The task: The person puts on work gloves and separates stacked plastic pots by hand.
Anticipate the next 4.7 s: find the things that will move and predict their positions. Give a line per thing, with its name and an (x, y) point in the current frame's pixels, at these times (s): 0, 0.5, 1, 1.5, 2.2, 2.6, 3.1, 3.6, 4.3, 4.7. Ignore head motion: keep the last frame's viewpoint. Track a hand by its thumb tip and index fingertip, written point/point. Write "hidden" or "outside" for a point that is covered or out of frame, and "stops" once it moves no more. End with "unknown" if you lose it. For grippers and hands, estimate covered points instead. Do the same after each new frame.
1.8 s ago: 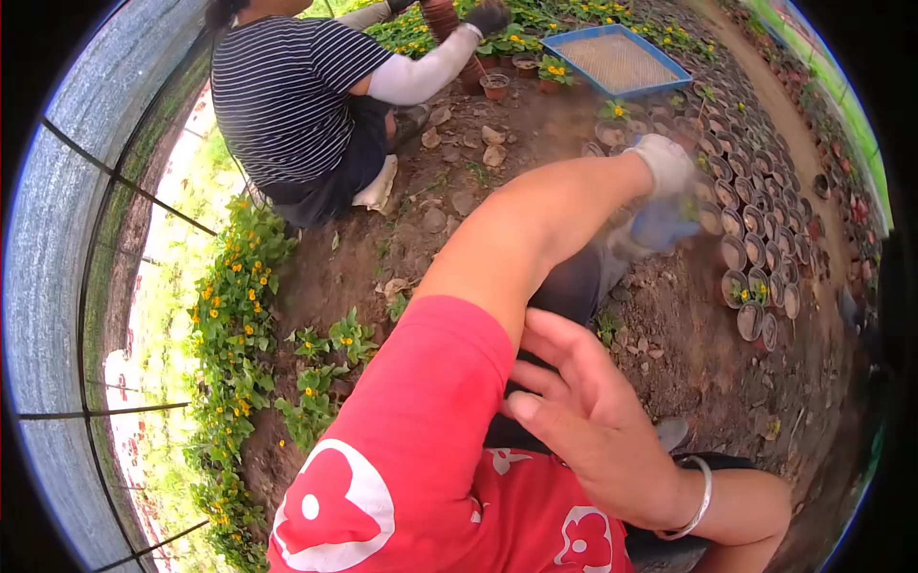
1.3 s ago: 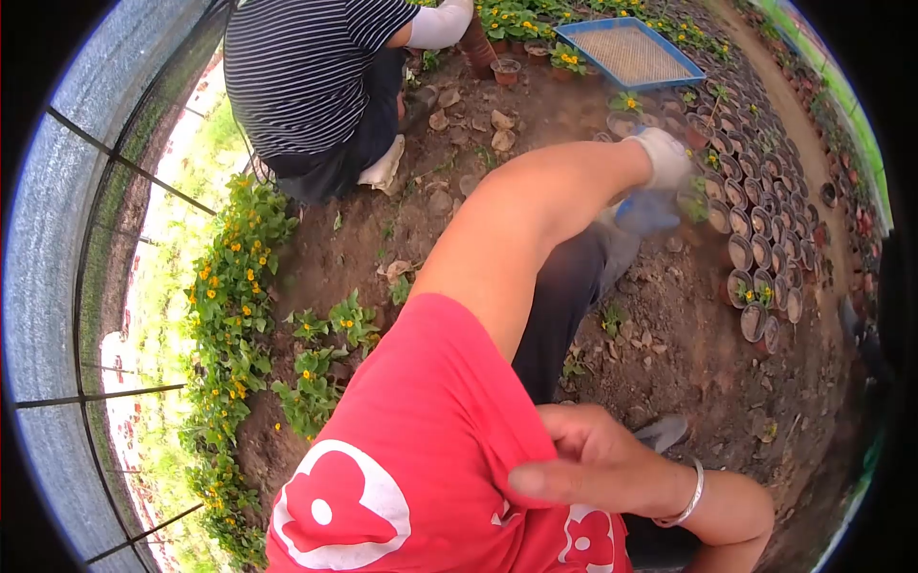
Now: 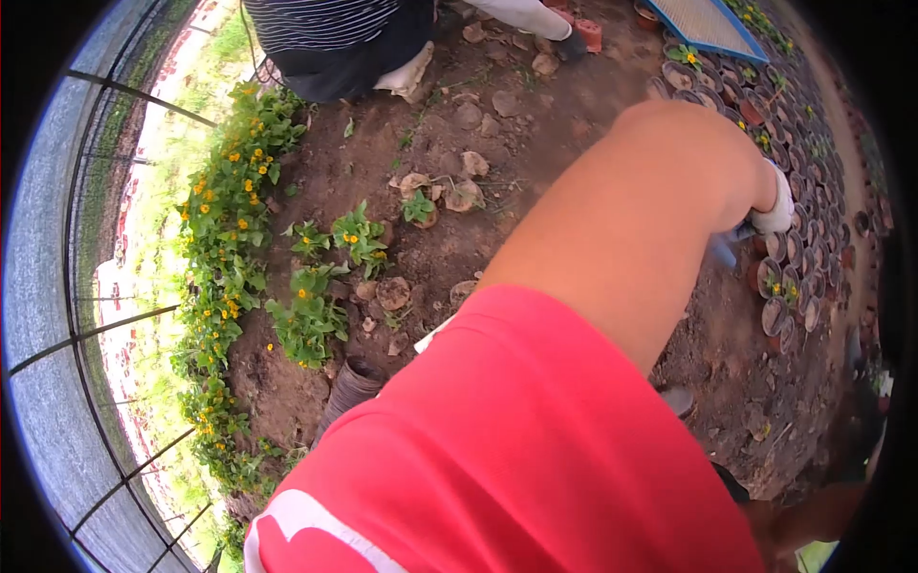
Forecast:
right hand: (710, 515)/(647, 486) (694, 555)/(595, 557) unknown

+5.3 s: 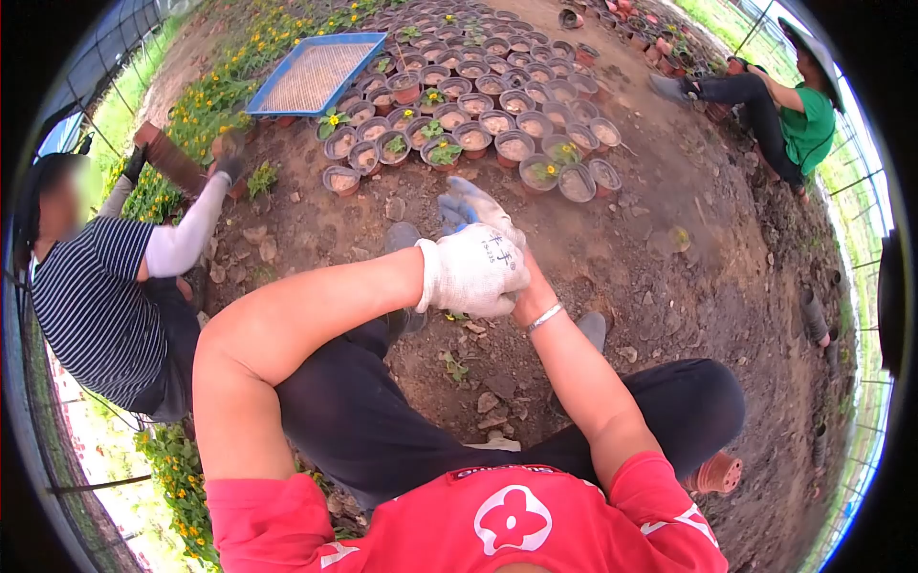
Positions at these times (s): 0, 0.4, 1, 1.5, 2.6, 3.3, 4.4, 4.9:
terracotta plastic pot: (577, 185) (577, 185) (577, 185) (577, 185) (579, 175) (528, 241) (591, 235) (592, 218)
terracotta plastic pot: (539, 175) (539, 175) (539, 175) (539, 175) (539, 175) (539, 175) (589, 241) (565, 236)
left hand: (502, 303)/(498, 285) (501, 311)/(499, 290) (481, 298)/(476, 280) (494, 237)/(472, 248) (535, 215)/(532, 223) (519, 249)/(527, 221) (559, 236)/(580, 230) (566, 214)/(577, 236)
right hand: (469, 194)/(453, 185) (513, 165)/(490, 167) (496, 93)/(503, 90) (471, 258)/(471, 250) (574, 197)/(578, 191) (562, 240)/(561, 247) (589, 244)/(579, 236) (587, 224)/(577, 223)

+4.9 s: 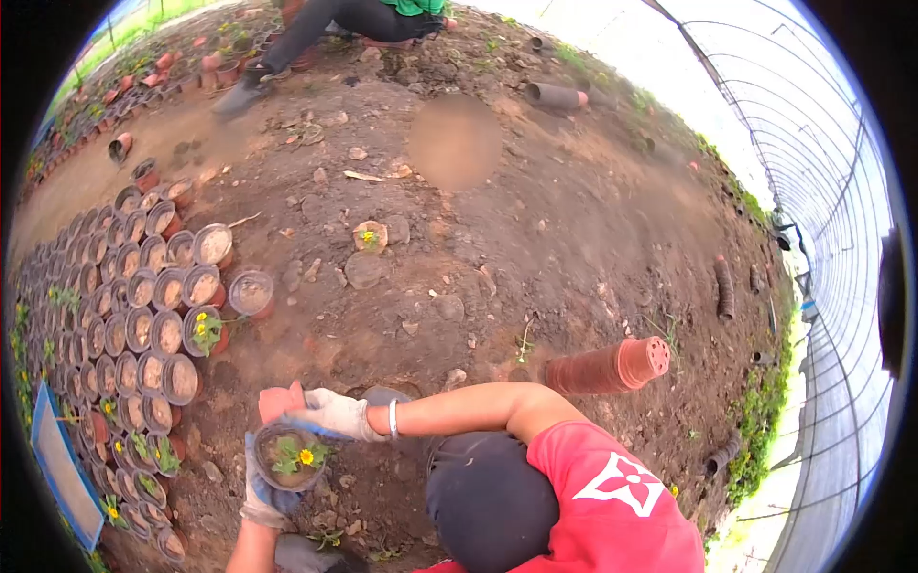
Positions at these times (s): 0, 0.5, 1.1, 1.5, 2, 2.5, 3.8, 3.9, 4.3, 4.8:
terracotta plastic pot: (281, 403) (306, 355) (305, 378) (286, 388) (310, 370) (300, 378) outside outside outside outside
terracotta plastic pot: (291, 456) (295, 426) (264, 406) (277, 402) (319, 371) (302, 370) (306, 556) (307, 555) (326, 545) (324, 551)
terracotta plastic pot: (251, 294) (251, 294) (251, 294) (251, 294) (251, 294) (293, 410) (369, 552) (384, 546) (402, 544) (388, 540)
left hand: (267, 439)/(296, 426) (296, 446)/(282, 414) (259, 417)/(237, 387) (304, 428)/(270, 374) (267, 329)/(254, 299) (292, 449)/(288, 430) (367, 567)/(333, 544) (386, 551)/(340, 538) (413, 546)/(372, 532) (405, 548)/(365, 533)
right hand: (286, 419)/(282, 415) (310, 357)/(311, 361) (305, 371)/(297, 375) (289, 395)/(288, 405) (327, 358)/(321, 357) (302, 380)/(297, 369) (341, 566)/(322, 537) (338, 564)/(318, 534) (355, 554)/(338, 522) (357, 564)/(337, 531)

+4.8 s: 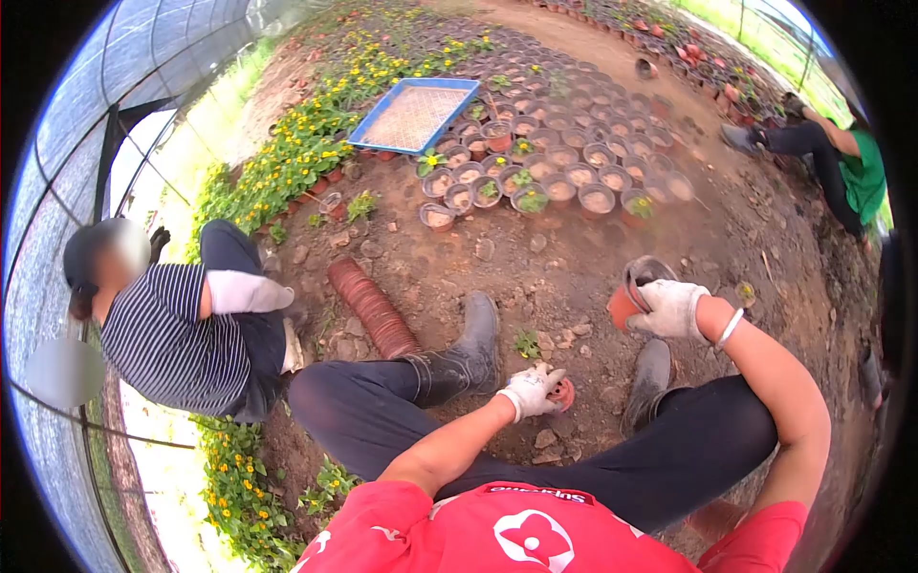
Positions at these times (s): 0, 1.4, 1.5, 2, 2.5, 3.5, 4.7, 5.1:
terracotta plastic pot: (638, 291) (608, 275) (609, 272) (631, 271) (614, 271) (573, 313) (616, 251) (608, 246)
terracotta plastic pot: (627, 304) (586, 277) (587, 271) (609, 259) hidden hidden hidden hidden
terracotta plastic pot: (558, 393) (551, 284) (552, 275) (563, 250) (563, 263) (558, 316) (607, 254) (600, 247)
left hand: (557, 407)/(561, 371) (575, 304)/(523, 242) (579, 300)/(524, 236) (596, 290)/(569, 230) (592, 303)/(597, 251) (570, 343)/(562, 273) (492, 354)/(472, 309) (534, 376)/(546, 339)
right hand: (634, 325)/(640, 312) (592, 274)/(586, 276) (591, 275)/(583, 272) (622, 258)/(598, 237) (603, 268)/(585, 260) (584, 350)/(574, 334) (609, 249)/(611, 248) (606, 223)/(605, 229)

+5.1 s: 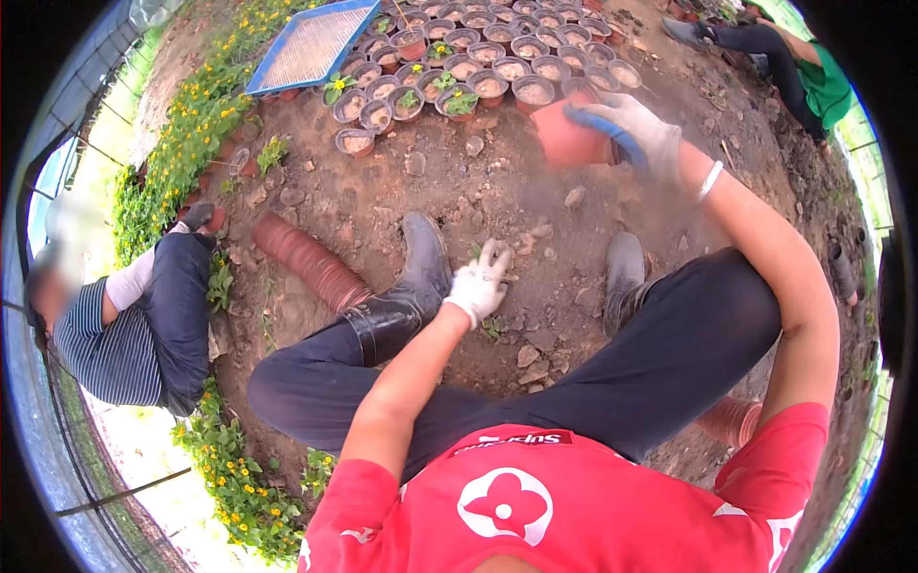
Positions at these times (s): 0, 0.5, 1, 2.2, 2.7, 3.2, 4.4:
terracotta plastic pot: (572, 132) (601, 138) (597, 138) (633, 118) (577, 107) (514, 91) (495, 117)
terracotta plastic pot: (561, 135) (591, 140) (585, 140) (623, 117) (563, 108) (494, 91) (484, 119)
plant sprig with yellow flower: (480, 255) (506, 287) (539, 308) (517, 327) (509, 319) (502, 297) (509, 283)
left hand: (500, 292)/(506, 249) (517, 300)/(504, 294) (539, 331)/(538, 303) (513, 352)/(508, 339) (507, 342)/(503, 331) (500, 321)/(491, 305) (470, 231)/(455, 214)
right hand: (569, 105)/(564, 113) (597, 114)/(591, 119) (597, 111)/(589, 116) (640, 88)/(620, 91) (578, 69)/(571, 72) (527, 34)/(506, 65) (498, 95)/(489, 110)

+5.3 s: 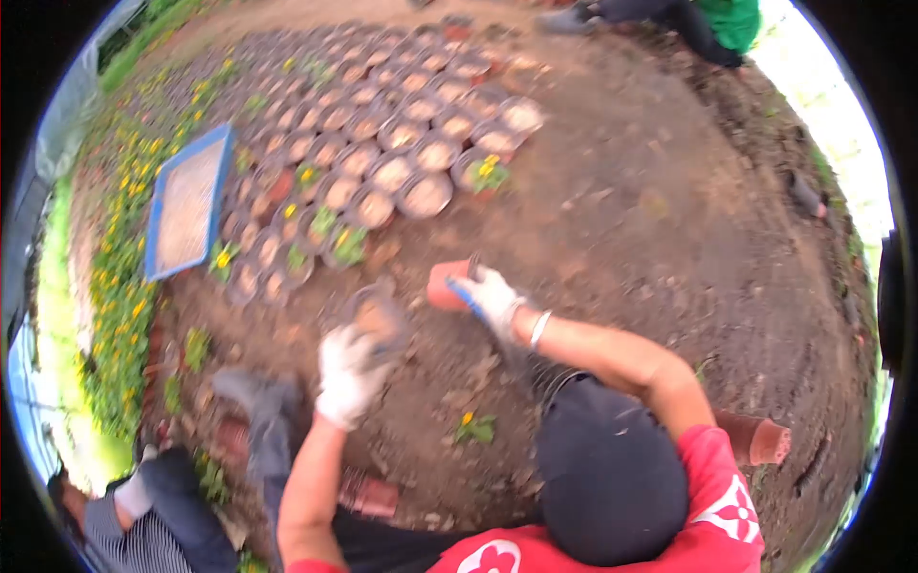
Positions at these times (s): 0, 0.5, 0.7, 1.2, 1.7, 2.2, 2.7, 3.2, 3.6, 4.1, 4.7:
terracotta plastic pot: (452, 285) (472, 281) (464, 292) (443, 308) (467, 281) (463, 298) (472, 297) (463, 308) (485, 297) (486, 308) (489, 307)
terracotta plastic pot: (445, 286) (463, 281) (454, 295) (432, 313) (457, 283) (453, 301) (463, 298) hidden hidden hidden hidden
terracotta plastic pot: (376, 324) (447, 310) (451, 337) (448, 363) (424, 347) (403, 348) (387, 322) (450, 309) (470, 294) (472, 307) (479, 305)
terracotta plastic pot: (275, 284) (275, 284) (275, 284) (275, 284) (275, 284) (275, 284) (275, 284) (275, 284) (275, 284) (312, 316) (377, 343)
left hand: (388, 357)/(378, 345) (414, 323)/(398, 294) (389, 328)/(441, 307) (439, 362)/(452, 335) (419, 352)/(390, 322) (394, 360)/(377, 339) (402, 338)/(378, 315) (479, 329)/(468, 312) (354, 306)/(328, 289) (297, 319)/(285, 304) (383, 360)/(379, 326)
right hand: (450, 280)/(444, 274) (460, 304)/(456, 291) (458, 320)/(454, 304) (450, 341)/(449, 323) (466, 304)/(463, 288) (463, 299)/(461, 289) (473, 291)/(469, 287) (464, 311)/(453, 305) (480, 295)/(475, 286) (479, 308)/(475, 299) (484, 306)/(480, 299)

